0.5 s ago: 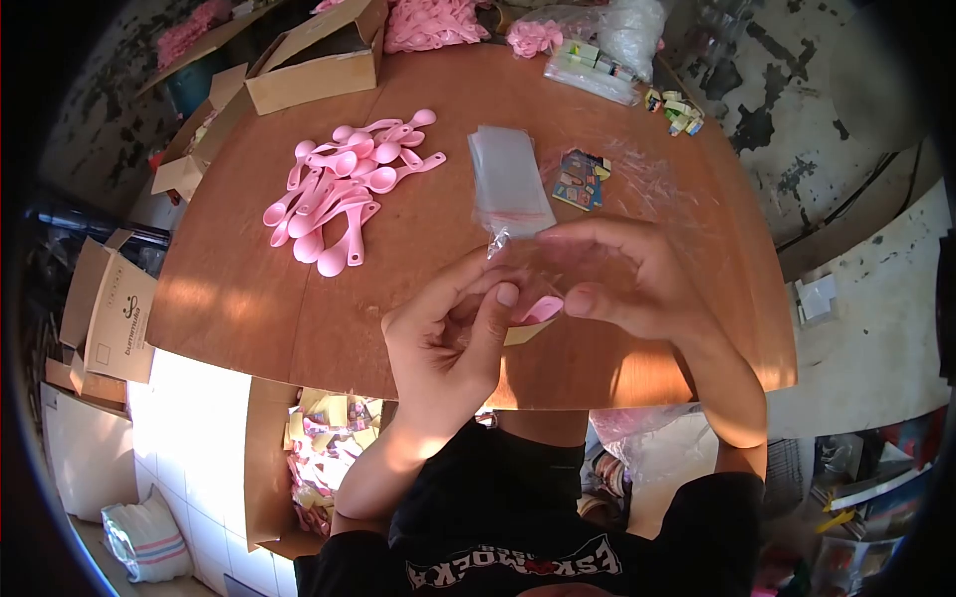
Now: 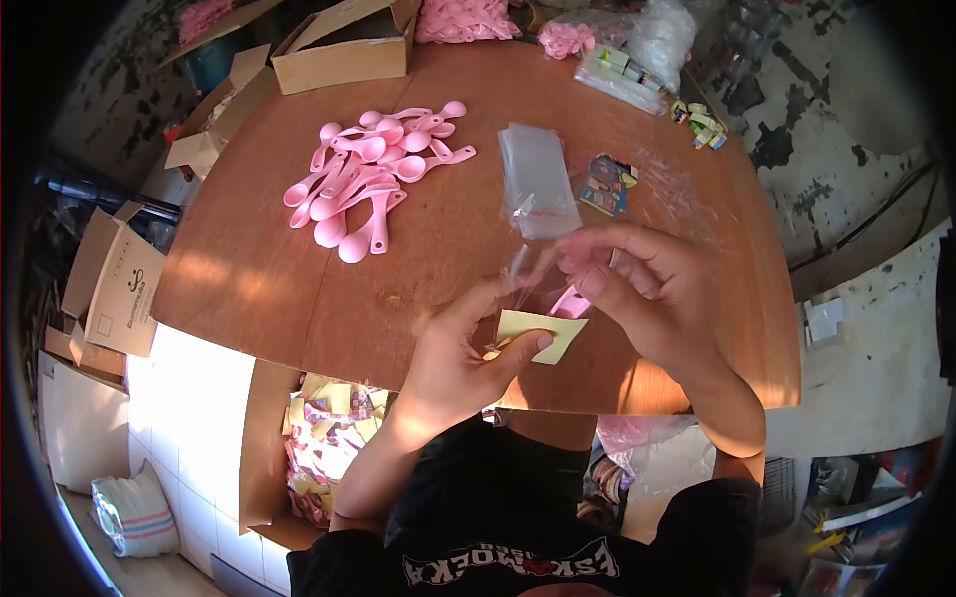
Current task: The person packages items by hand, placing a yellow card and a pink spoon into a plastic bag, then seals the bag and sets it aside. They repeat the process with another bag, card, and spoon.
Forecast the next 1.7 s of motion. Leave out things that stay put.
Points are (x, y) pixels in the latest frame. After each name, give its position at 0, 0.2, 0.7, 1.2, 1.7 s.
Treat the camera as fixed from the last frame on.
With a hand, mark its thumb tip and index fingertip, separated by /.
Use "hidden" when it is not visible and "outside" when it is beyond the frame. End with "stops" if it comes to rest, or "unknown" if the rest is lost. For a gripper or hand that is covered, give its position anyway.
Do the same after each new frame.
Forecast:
left hand: (543, 343)/(535, 274) (528, 339)/(514, 280) (499, 292)/(505, 278) (495, 283)/(504, 268) (483, 296)/(506, 285)
right hand: (575, 283)/(567, 247) (560, 294)/(548, 267) (568, 290)/(556, 279) (571, 295)/(560, 281) (576, 295)/(563, 292)

